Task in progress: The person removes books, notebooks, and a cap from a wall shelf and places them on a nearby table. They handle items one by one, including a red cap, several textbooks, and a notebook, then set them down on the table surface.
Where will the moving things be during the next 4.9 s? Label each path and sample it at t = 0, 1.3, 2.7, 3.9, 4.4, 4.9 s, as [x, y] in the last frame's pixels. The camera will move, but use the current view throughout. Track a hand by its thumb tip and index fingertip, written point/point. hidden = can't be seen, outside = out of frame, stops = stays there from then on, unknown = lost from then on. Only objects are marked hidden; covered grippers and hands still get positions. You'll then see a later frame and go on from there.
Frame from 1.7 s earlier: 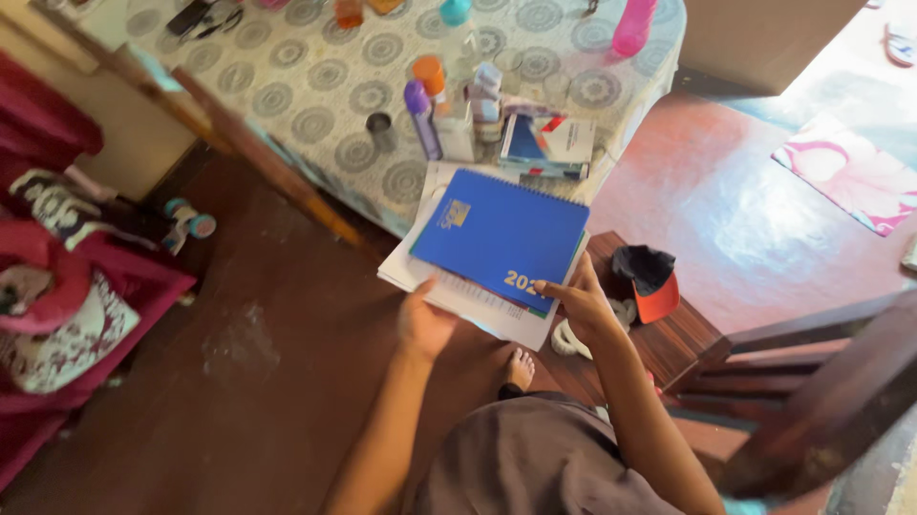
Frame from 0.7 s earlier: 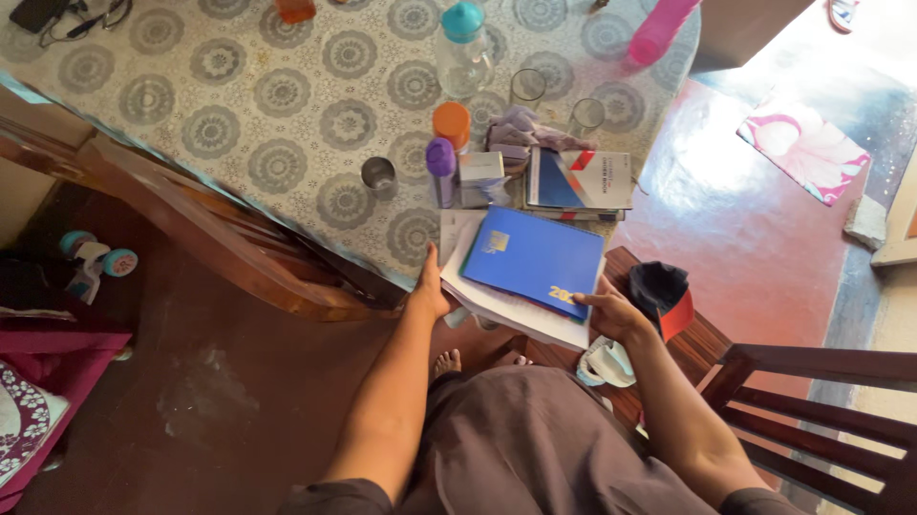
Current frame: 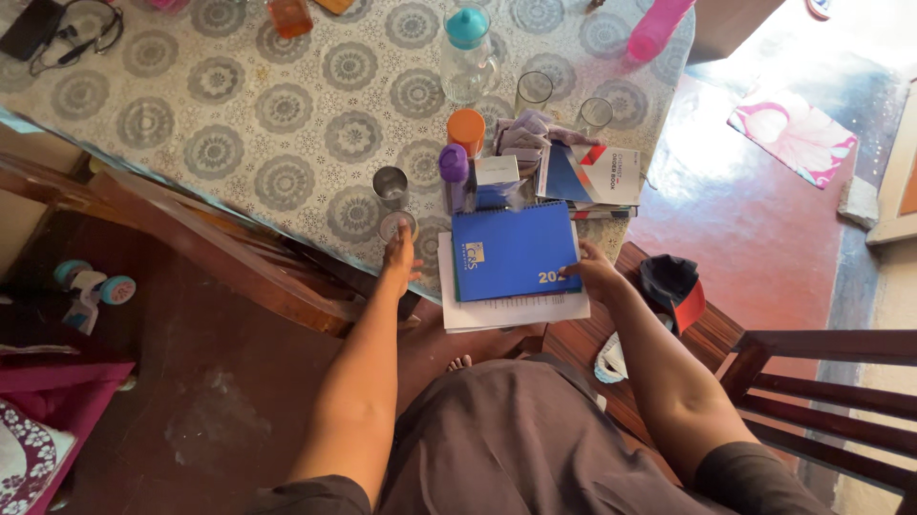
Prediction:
blue notebook with stack of papers: [514, 255] [578, 209] stops
clear drinking glass: [397, 227] [507, 266] stops
left hand: [402, 220]/[404, 233] [662, 364]/[659, 357] outside outside outside outside
right hand: [558, 267]/[562, 241] [749, 474]/[768, 469] outside outside outside outside

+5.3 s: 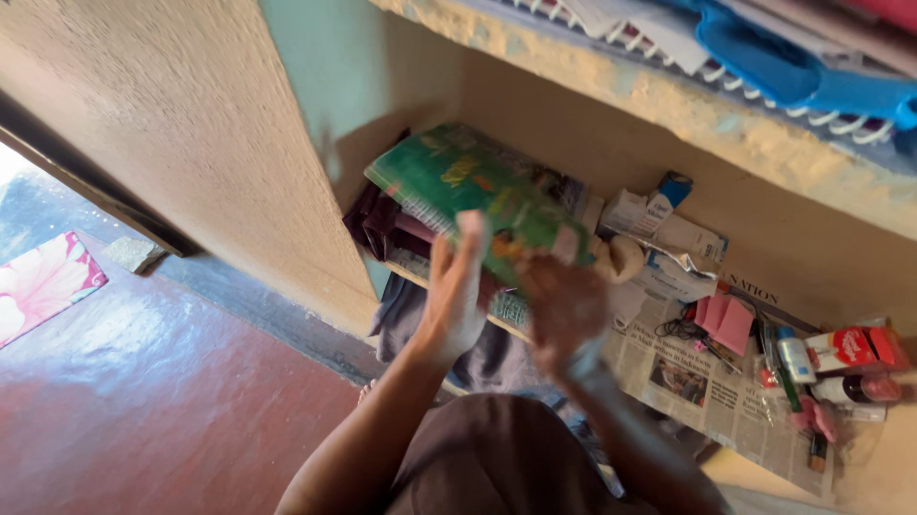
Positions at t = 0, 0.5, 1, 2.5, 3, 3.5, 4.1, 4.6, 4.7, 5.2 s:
green Science 8 textbook: [473, 197] [419, 309] [292, 397] hidden hidden outside outside outside outside outside
left hand: [473, 229]/[502, 227] [362, 291]/[410, 272] [264, 331]/[319, 312] unknown
right hand: [538, 274]/[528, 257] [532, 330]/[545, 269] [449, 368]/[438, 307] outside outside outside outside outside outside outside

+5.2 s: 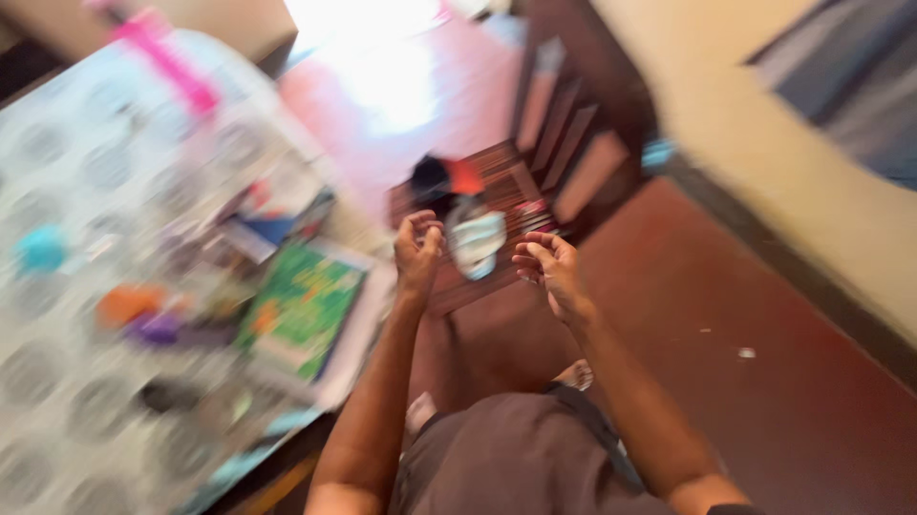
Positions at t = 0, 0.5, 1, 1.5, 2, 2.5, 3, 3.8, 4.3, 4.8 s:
grey-blue Science 7 textbook: hidden hidden outside outside outside outside outside outside [679, 115] [527, 300]
left hand: [436, 230]/[432, 223] [769, 185]/[768, 165] outside outside outside outside outside outside [692, 215]/[647, 168] [508, 416]/[469, 358]
right hand: [531, 242]/[527, 237] outside outside outside outside outside outside outside [796, 6]/[750, 34] [523, 242]/[486, 252]

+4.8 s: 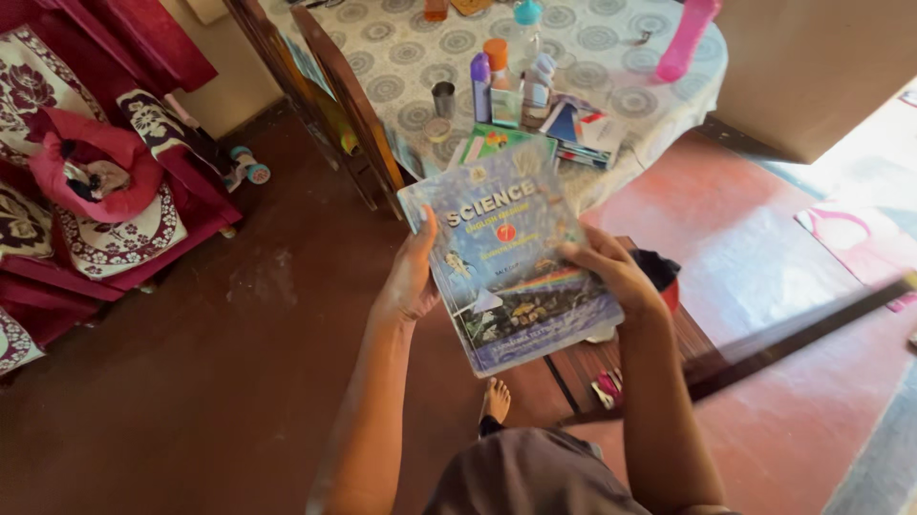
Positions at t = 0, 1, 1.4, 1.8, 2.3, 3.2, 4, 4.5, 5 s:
grey-blue Science 7 textbook: [512, 255] [481, 147] [454, 181] [455, 172] [431, 135] stops
left hand: [421, 208]/[463, 200] [435, 126]/[444, 121] [431, 140]/[439, 133] [428, 136]/[434, 125] [519, 182]/[536, 177] outside outside outside outside
right hand: [565, 246]/[551, 227] [502, 167]/[523, 164] [468, 210]/[471, 207] [458, 206]/[461, 209] [515, 277]/[553, 291] outside outside outside outside

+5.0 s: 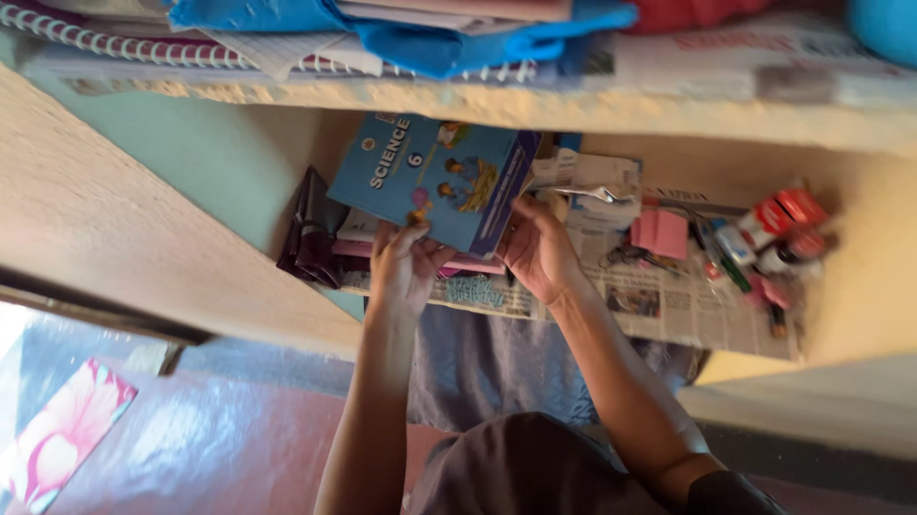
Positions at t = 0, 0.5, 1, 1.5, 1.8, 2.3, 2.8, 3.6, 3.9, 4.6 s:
light blue Science 6 textbook: [434, 179] [421, 465] outside outside outside outside outside outside outside outside
left hand: [424, 225]/[408, 201] [384, 442]/[379, 394] outside outside outside outside outside outside outside outside
right hand: [516, 200]/[502, 192] [571, 434]/[554, 363] outside outside outside outside outside outside outside outside

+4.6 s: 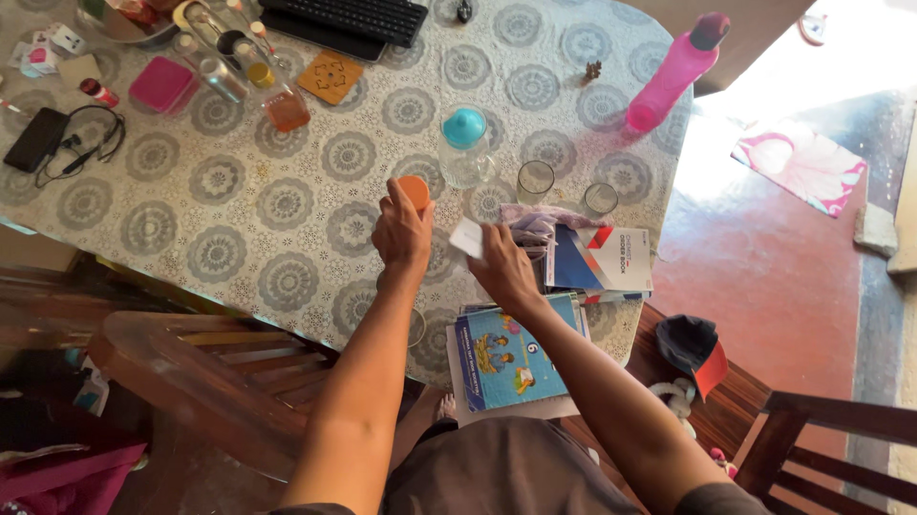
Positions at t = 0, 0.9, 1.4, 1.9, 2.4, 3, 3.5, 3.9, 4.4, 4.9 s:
orange-capped spray can: [413, 193] [395, 160] [395, 160] hidden hidden hidden hidden hidden hidden hidden
small white-topped box: [470, 240] [459, 199] [459, 199] hidden hidden hidden hidden hidden hidden hidden
left hand: [432, 203]/[389, 179] [447, 187]/[382, 163] [602, 470]/[615, 441] outside outside outside outside outside outside outside
right hand: [473, 263]/[485, 232] [515, 290]/[529, 266] [653, 499]/[672, 485] outside outside outside outside outside outside outside

